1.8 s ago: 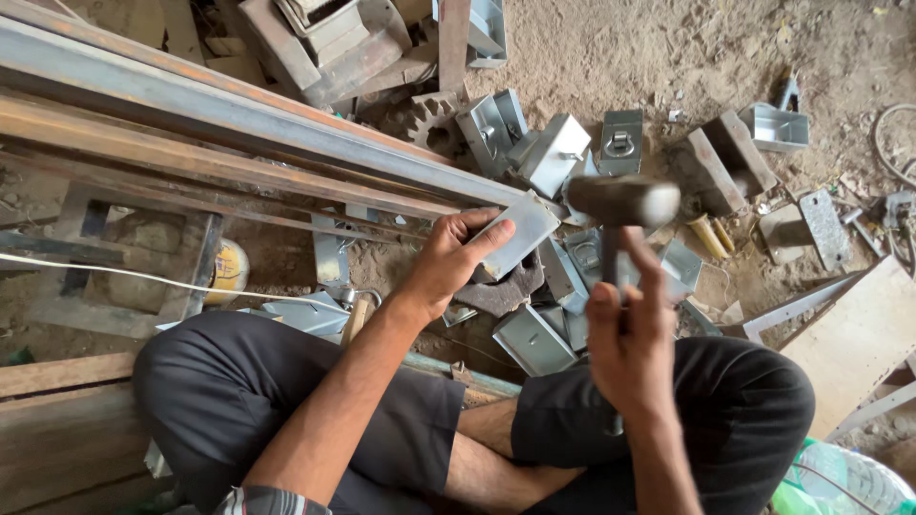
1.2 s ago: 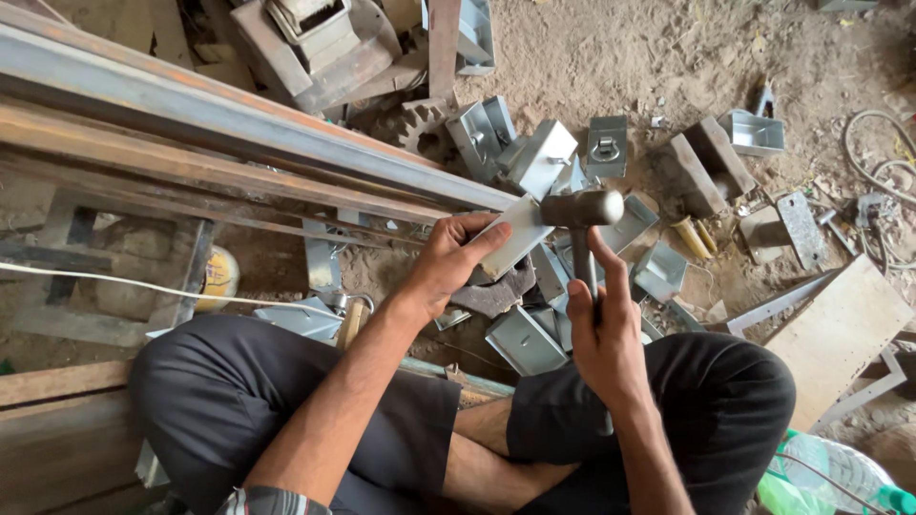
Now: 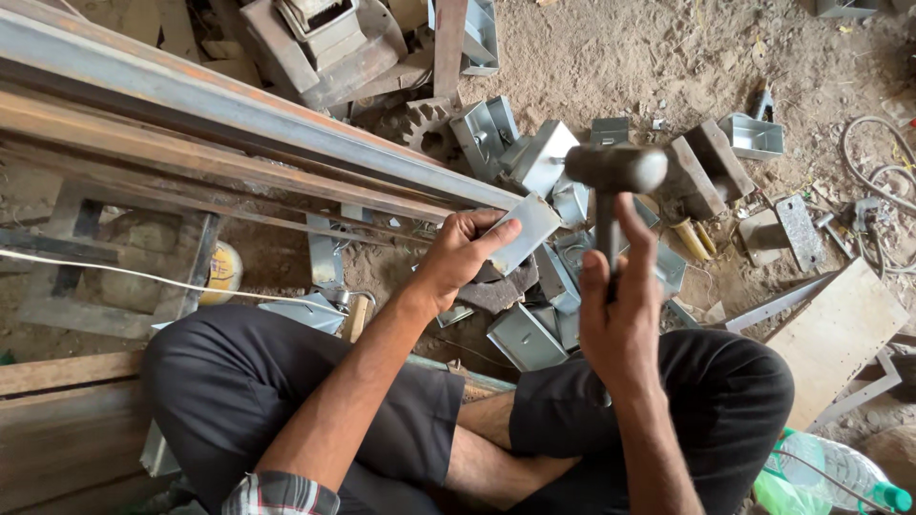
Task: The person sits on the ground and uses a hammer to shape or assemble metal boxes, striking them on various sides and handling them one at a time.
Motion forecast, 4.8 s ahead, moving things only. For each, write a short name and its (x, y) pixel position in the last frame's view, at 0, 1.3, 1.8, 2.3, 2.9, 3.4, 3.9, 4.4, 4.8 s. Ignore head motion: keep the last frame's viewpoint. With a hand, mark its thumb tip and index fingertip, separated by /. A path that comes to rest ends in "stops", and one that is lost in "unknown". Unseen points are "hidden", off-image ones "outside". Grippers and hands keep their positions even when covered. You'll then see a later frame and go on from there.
hammer: (607, 236) (601, 211) (623, 276) (603, 272) stops
galvanized metal box: (520, 235) (524, 238) (532, 232) (542, 222) (544, 244) (527, 221) (522, 209) (526, 217) (526, 217)
left hand: (516, 225)/(529, 226) (517, 230)/(530, 234) (528, 226)/(530, 168) (526, 270)/(539, 196) (544, 270)/(542, 205) (540, 248)/(513, 194) (538, 233)/(506, 185) (544, 237)/(517, 188) (548, 237)/(516, 191)
right hand: (593, 252)/(624, 201) (588, 245)/(595, 175) (619, 279)/(607, 266) (604, 279)/(598, 261) (601, 278)/(597, 261) stops

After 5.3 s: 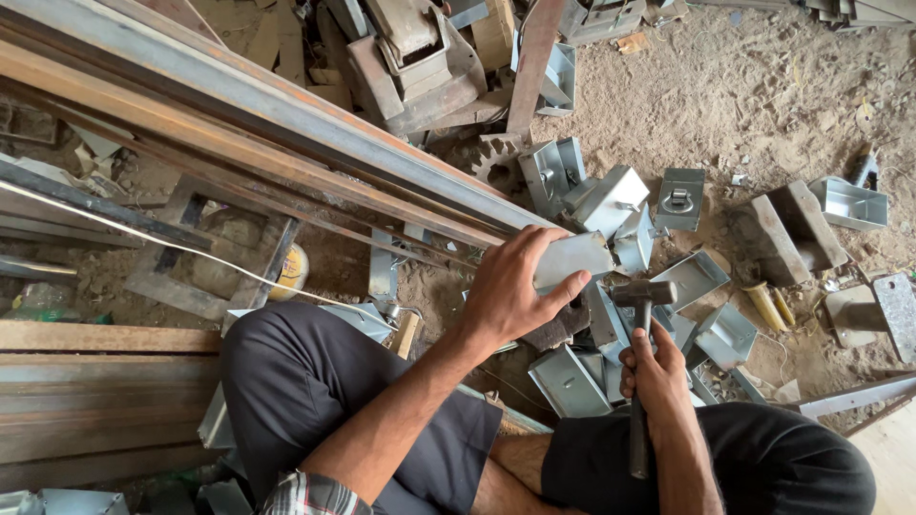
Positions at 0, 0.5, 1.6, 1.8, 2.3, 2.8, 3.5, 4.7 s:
hammer: (641, 323) (668, 320) (674, 285) (639, 285) (640, 287) (640, 327) (642, 356) (632, 328)
galvanized metal box: (571, 260) (572, 264) (567, 270) (567, 269) (569, 272) (561, 269) (569, 291) (560, 276)
left hand: (583, 276)/(562, 237) (573, 263)/(571, 233) (566, 270)/(567, 256) (564, 272)/(565, 258) (566, 274)/(569, 261) (559, 266)/(546, 250) (501, 229)/(535, 231) (542, 262)/(546, 258)
right hand: (636, 330)/(637, 312) (662, 330)/(673, 313) (655, 305)/(689, 273) (624, 296)/(653, 264) (630, 308)/(660, 272) (640, 333)/(643, 319) (637, 338)/(637, 326) (641, 334)/(636, 310)

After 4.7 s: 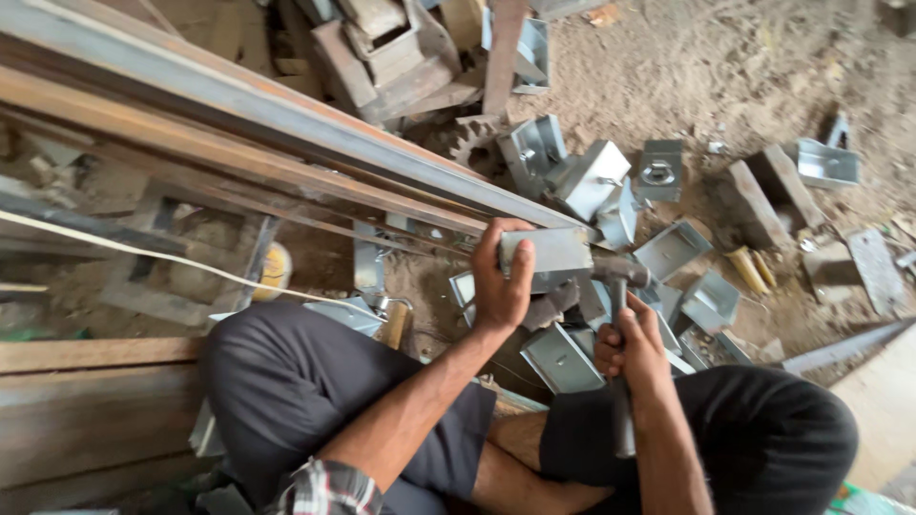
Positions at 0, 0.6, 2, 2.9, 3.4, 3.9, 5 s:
hammer: (618, 303) (623, 283) (628, 289) (634, 283) (647, 298) (645, 299) (629, 301)
right hand: (627, 308)/(621, 285) (621, 311)/(649, 267) (618, 309)/(643, 260) (630, 307)/(656, 253) (633, 327)/(665, 272) (624, 323)/(660, 271) (613, 320)/(647, 267)

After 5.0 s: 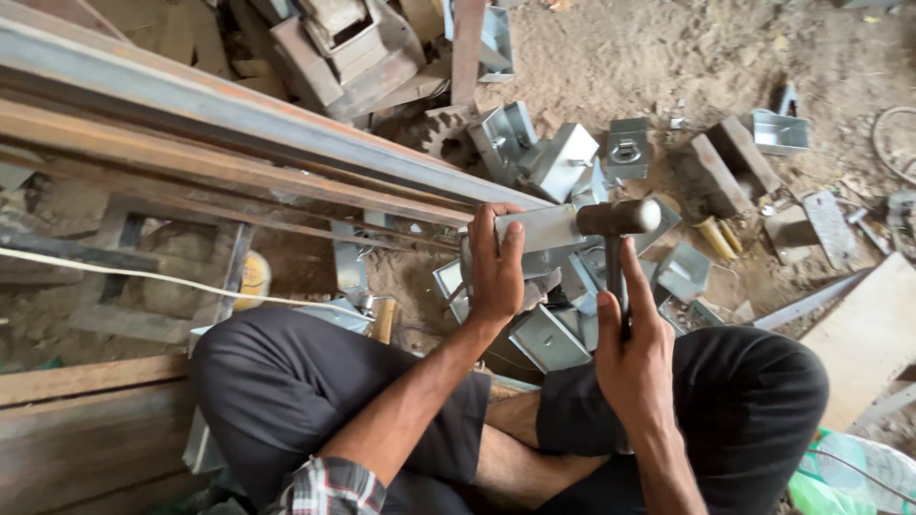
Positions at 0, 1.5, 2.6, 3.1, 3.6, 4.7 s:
hammer: (615, 272) (620, 287) (581, 297) (574, 291) (605, 320) (639, 316)
galvanized metal box: (541, 236) (538, 236) (538, 238) (533, 227) (561, 242) (527, 231)
left hand: (518, 224)/(518, 216) (516, 222)/(519, 209) (501, 223)/(519, 207) (495, 216)/(511, 200) (537, 241)/(546, 204) (560, 282)/(534, 203)
right hand: (602, 292)/(630, 237) (601, 315)/(619, 253) (575, 326)/(592, 266) (566, 324)/(573, 267) (595, 344)/(618, 286) (636, 336)/(654, 292)

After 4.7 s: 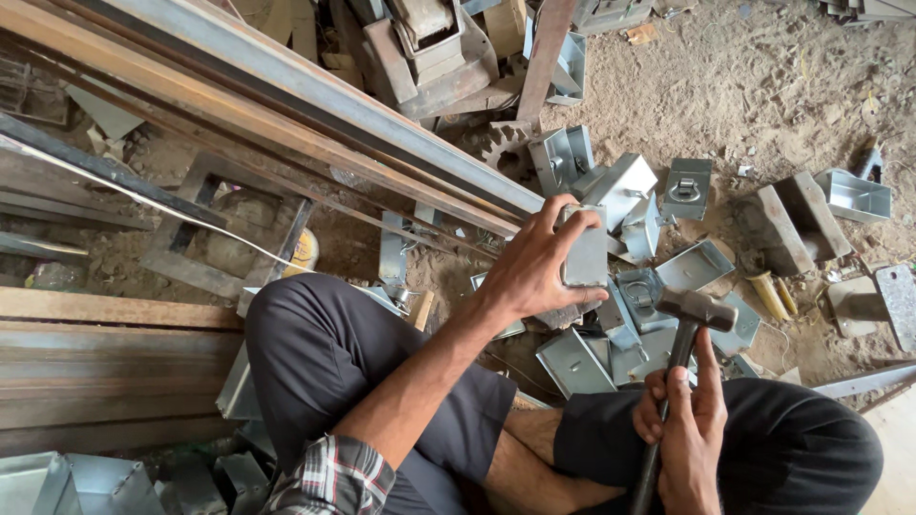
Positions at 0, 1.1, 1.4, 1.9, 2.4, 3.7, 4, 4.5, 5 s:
hammer: (681, 351) (658, 326) (666, 311) (688, 325) (666, 308) (675, 286) (667, 275) (665, 278) (675, 273)
galvanized metal box: (581, 248) (589, 245) (595, 252) stops
left hand: (605, 302)/(593, 222) (593, 308)/(594, 196) (599, 309)/(603, 202) stops
right hand: (676, 370)/(701, 330) (642, 352)/(674, 302) (646, 341)/(676, 276) (664, 353)/(697, 293) (647, 339)/(678, 275) (653, 306)/(685, 240) (650, 301)/(679, 234) (658, 291)/(688, 230) (668, 291)/(700, 240)

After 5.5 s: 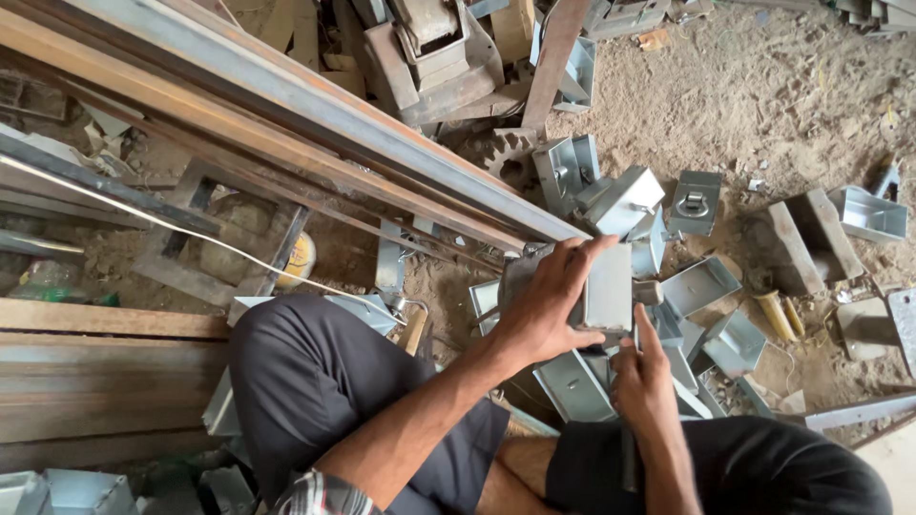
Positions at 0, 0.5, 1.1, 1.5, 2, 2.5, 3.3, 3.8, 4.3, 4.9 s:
hammer: (634, 333) (617, 343) stops
right hand: (624, 340)/(640, 306) (605, 338)/(609, 313) (601, 338)/(603, 316) (601, 338)/(601, 317) (600, 338)/(602, 319) (601, 339)/(604, 316) (602, 340)/(609, 310) stops

